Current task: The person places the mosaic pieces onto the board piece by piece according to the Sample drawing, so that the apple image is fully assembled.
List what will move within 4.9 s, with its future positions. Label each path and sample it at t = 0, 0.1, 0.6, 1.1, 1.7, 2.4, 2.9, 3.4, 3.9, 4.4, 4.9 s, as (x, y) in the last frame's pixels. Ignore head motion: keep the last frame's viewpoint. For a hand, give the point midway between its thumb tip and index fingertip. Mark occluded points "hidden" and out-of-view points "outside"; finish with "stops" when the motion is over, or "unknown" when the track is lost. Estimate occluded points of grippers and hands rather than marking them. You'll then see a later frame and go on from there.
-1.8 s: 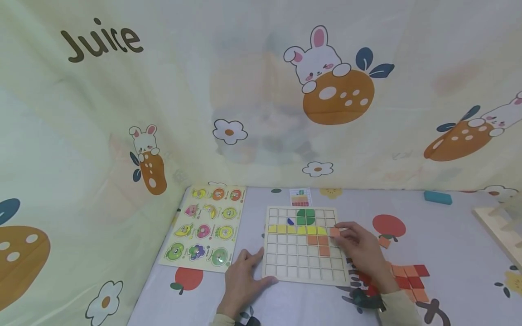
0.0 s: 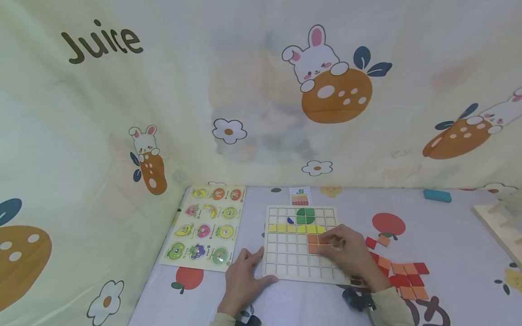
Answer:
orange square mosaic tile: (383, 241) (383, 241) (384, 240) (384, 240) (340, 231) (303, 238) stops
right hand: (326, 239) (339, 235) (391, 240) (390, 237) (345, 226) (311, 235) (309, 235) stops

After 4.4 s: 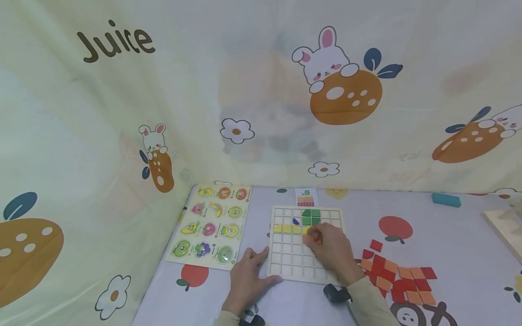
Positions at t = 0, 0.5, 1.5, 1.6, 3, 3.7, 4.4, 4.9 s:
orange square mosaic tile: (367, 264) (367, 264) (366, 265) (367, 265) (311, 248) stops
right hand: (313, 235) (312, 234) (367, 262) (368, 262) (317, 245) (312, 245) (378, 253) (392, 263)

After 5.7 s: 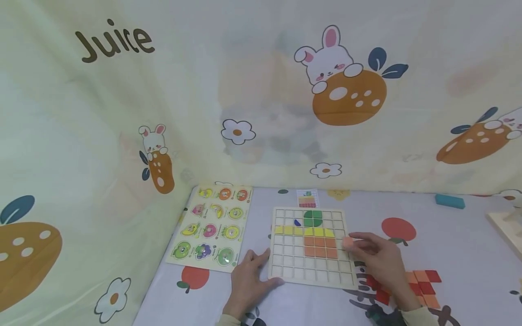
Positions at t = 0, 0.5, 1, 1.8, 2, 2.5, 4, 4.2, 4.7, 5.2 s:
orange square mosaic tile: (347, 243) (309, 239) (299, 240) stops
orange square mosaic tile: (387, 287) (387, 287) (387, 287) (387, 287) (386, 287) (385, 286) (339, 247) (321, 244) (300, 249) (298, 250)
right hand: (352, 236) (316, 235) (306, 237) (321, 241) (348, 256) (383, 278) (344, 244) (328, 242) (307, 245) (306, 245)

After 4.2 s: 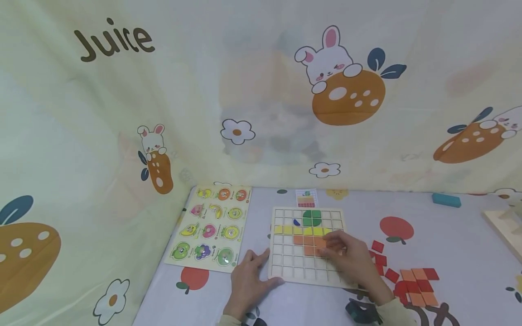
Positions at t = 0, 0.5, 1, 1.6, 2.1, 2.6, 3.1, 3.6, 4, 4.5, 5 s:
orange square mosaic tile: (321, 244) (300, 248) stops
orange square mosaic tile: (407, 275) (407, 275) (407, 275) (407, 275) (407, 275) (407, 275) (410, 276) (390, 251) (345, 234) (304, 232) (290, 239)
right hand: (328, 241) (307, 245) (305, 245) (318, 245) (409, 264) (412, 275) (407, 275) (389, 244) (352, 230) (311, 231) (297, 236)

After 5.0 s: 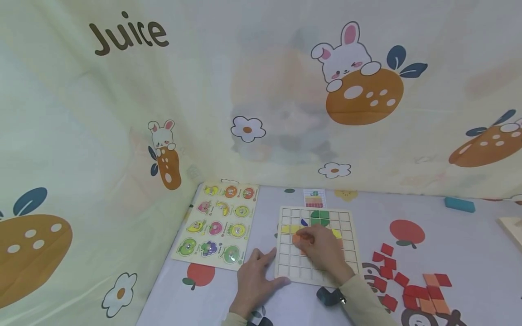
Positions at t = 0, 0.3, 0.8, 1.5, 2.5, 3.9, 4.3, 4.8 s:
orange square mosaic tile: (431, 280) (431, 280) (431, 280) hidden (434, 282) (312, 241) (297, 250) (295, 250)
right hand: (304, 236) (304, 235) (304, 237) (393, 251) (432, 280) (318, 239) (303, 247) (301, 247)

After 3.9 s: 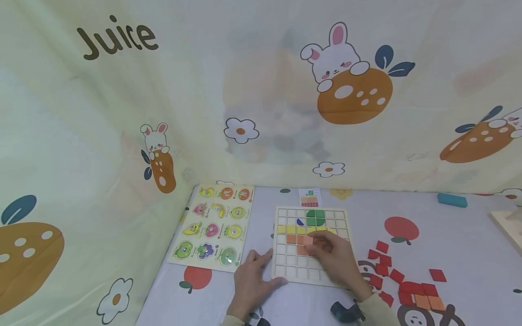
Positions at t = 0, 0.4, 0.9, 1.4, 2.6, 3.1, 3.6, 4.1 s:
orange square mosaic tile: (308, 240) (294, 249) stops
right hand: (314, 238) (299, 246) (298, 247) (298, 246) (417, 287) (418, 295) (420, 303) (414, 302)

